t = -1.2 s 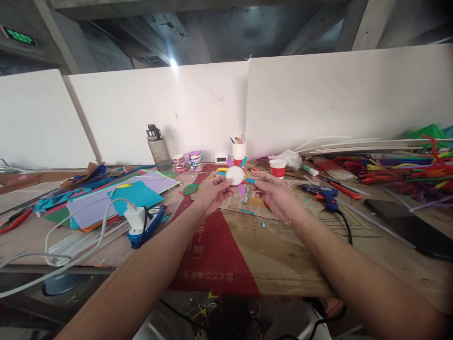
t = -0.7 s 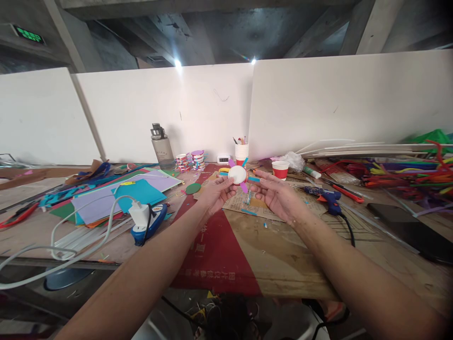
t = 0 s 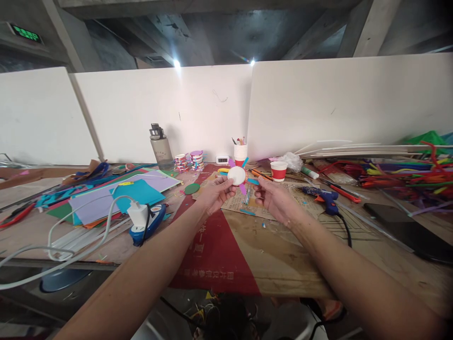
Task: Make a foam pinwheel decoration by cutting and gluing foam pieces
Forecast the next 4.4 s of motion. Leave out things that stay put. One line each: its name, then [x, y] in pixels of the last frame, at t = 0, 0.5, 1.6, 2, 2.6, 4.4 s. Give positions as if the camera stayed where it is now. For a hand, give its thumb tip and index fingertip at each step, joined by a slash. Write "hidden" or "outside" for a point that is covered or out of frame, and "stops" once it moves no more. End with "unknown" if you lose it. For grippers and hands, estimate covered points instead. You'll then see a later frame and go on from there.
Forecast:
paper cup foam pinwheel: [236, 176] [237, 177] [226, 176] [224, 172] [221, 171] [228, 186]
left hand: [236, 180]/[232, 181] [236, 182]/[232, 182] [225, 176]/[220, 178] [223, 174]/[218, 176] [223, 173]/[222, 171] [230, 189]/[224, 178]

